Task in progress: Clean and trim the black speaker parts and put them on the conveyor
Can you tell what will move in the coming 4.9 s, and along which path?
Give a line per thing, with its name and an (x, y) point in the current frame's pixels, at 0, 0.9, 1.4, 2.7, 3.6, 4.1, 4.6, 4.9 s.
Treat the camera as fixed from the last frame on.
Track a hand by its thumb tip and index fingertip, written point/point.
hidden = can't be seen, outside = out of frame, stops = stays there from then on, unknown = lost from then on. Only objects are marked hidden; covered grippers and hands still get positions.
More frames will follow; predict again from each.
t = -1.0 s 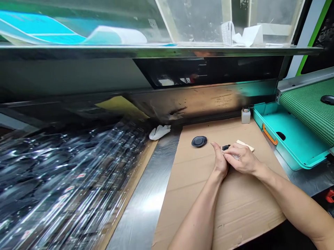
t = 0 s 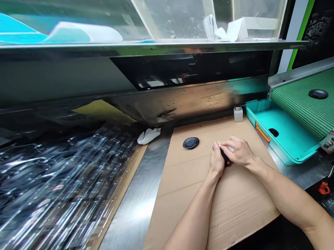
black round speaker part: (220, 152) (221, 152) (211, 150) (220, 152) (201, 180) (195, 182) (188, 184) (188, 184)
black round speaker part: (318, 94) (318, 94) (318, 94) (318, 94) (318, 94) (318, 94) (243, 135) (217, 151)
twisted white cloth: (229, 148) (225, 155) (240, 176) stops
cream half-round sponge: (231, 142) (231, 142) (233, 146) (235, 140) (237, 140) (236, 139) (235, 138) (234, 137)
right hand: (223, 147)/(221, 148) (229, 156)/(229, 161) (232, 148)/(231, 142) (235, 143)/(235, 138) (235, 144)/(234, 140) unknown

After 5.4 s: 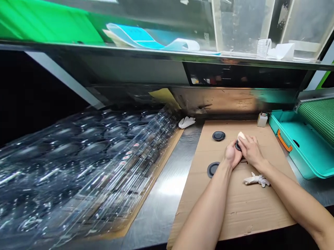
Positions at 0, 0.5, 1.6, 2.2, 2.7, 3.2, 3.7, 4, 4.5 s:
twisted white cloth: (257, 180) (257, 180) (257, 180) (257, 180) (257, 180) (257, 180) (257, 180) (248, 189) (245, 159)
cream half-round sponge: (242, 138) (239, 147) (250, 151) (250, 144) (249, 143) (248, 144) (258, 144) (260, 141) (260, 141)
right hand: (240, 147)/(237, 141) (238, 149)/(235, 144) (243, 148)/(240, 146) (246, 142)/(247, 136) (244, 144)/(247, 137) (242, 147)/(245, 138) (249, 154)/(253, 148) (245, 189)/(251, 188) (244, 146)/(243, 147)

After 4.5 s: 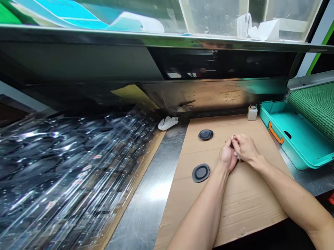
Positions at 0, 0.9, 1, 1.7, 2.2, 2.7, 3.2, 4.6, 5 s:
black round speaker part: (233, 144) (234, 142) (233, 142) (233, 143) (233, 142) (230, 142) (227, 141) (222, 144) (233, 147)
twisted white cloth: (237, 156) (237, 139) (237, 139) (235, 142) (238, 140) (239, 164) (241, 167) (244, 143) (242, 142)
cream half-round sponge: (246, 138) (246, 138) (246, 138) (246, 138) (246, 138) (246, 138) (240, 135) hidden hidden
left hand: (229, 138)/(237, 136) (228, 138)/(236, 135) (228, 138)/(236, 136) (228, 138)/(234, 137) (227, 138)/(233, 134) (224, 137)/(232, 134) (219, 138)/(228, 133) (214, 139)/(228, 137) (225, 135)/(240, 141)
right hand: (234, 142)/(233, 144) (238, 140)/(238, 141) (236, 143)/(236, 144) (236, 142)/(236, 143) (238, 141)/(238, 141) (233, 151)/(234, 154) (237, 145)/(234, 141) (240, 136)/(239, 140) (238, 140)/(236, 142)

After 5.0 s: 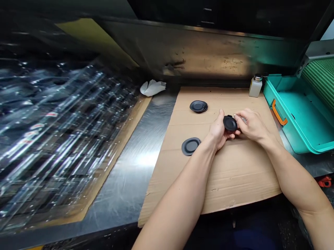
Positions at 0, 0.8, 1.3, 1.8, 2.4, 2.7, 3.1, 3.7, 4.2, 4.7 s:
black round speaker part: (230, 124) (233, 131) (234, 133) (230, 130) (226, 121) (231, 125) (233, 128) (236, 131) (235, 131) (224, 122)
twisted white cloth: (240, 119) (239, 126) (240, 126) (237, 123) (246, 118) (239, 120) (244, 116) (239, 122) (237, 125) (248, 115)
left hand: (222, 109)/(239, 118) (233, 112)/(240, 132) (235, 114)/(241, 131) (226, 114)/(239, 125) (221, 115)/(235, 119) (225, 112)/(239, 120) (226, 111)/(240, 123) (232, 115)/(241, 125) (229, 118)/(240, 125) (220, 117)/(234, 118)
right hand: (236, 116)/(234, 118) (237, 126)/(236, 128) (237, 125)/(237, 129) (238, 120)/(238, 124) (238, 111)/(241, 117) (235, 120)/(234, 121) (239, 117)/(240, 123) (236, 122)/(236, 125) (236, 124)/(237, 126) (244, 115)/(242, 117)

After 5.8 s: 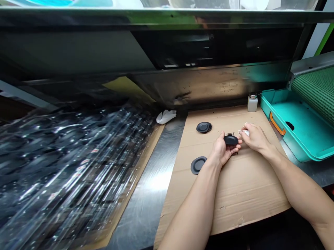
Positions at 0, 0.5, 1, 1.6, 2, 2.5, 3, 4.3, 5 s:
black round speaker part: (231, 140) (223, 135) (229, 136) (231, 135) (220, 135) (223, 136) (223, 137) (233, 136) (233, 141)
twisted white cloth: (245, 132) (245, 130) (232, 141) (239, 157) (250, 163) stops
cream half-round sponge: (246, 128) (246, 128) (246, 128) (246, 128) (247, 131) (227, 136) (243, 128) (246, 129) (246, 128)
left hand: (224, 132)/(239, 136) (215, 130)/(228, 128) (223, 131)/(232, 128) (227, 131)/(236, 128) (212, 130)/(219, 127) (215, 128)/(225, 127) (216, 131)/(223, 127) (238, 135)/(220, 122) (235, 134)/(234, 134)
right hand: (242, 132)/(242, 133) (240, 129)/(240, 131) (234, 141)/(230, 141) (233, 143)/(231, 144) (242, 134)/(244, 127) (228, 141)/(225, 135) (241, 134)/(239, 131) (244, 133)/(243, 129) (245, 133)/(244, 129)

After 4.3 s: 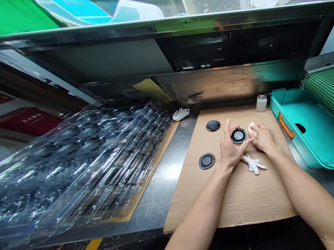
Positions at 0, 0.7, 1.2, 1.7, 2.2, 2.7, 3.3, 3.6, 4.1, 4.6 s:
black round speaker part: (239, 136) (238, 141) (240, 143) (214, 125) (220, 129) (237, 170) (258, 218) (253, 216) (255, 222) (249, 218)
black round speaker part: (212, 126) (212, 126) (212, 126) (216, 128) (221, 132) hidden hidden hidden hidden hidden
left hand: (244, 135)/(227, 121) (241, 134)/(240, 134) (246, 149)/(243, 135) (212, 131)/(216, 116) (227, 134)/(224, 126) (268, 241)/(263, 224) (253, 208)/(257, 213) (251, 205)/(254, 209) (265, 231)/(261, 212) (248, 204)/(251, 209)
right hand: (250, 134)/(250, 130) (251, 133)/(251, 130) (252, 133)/(251, 129) (250, 134)/(250, 132) (249, 134)/(249, 132) outside outside outside outside outside

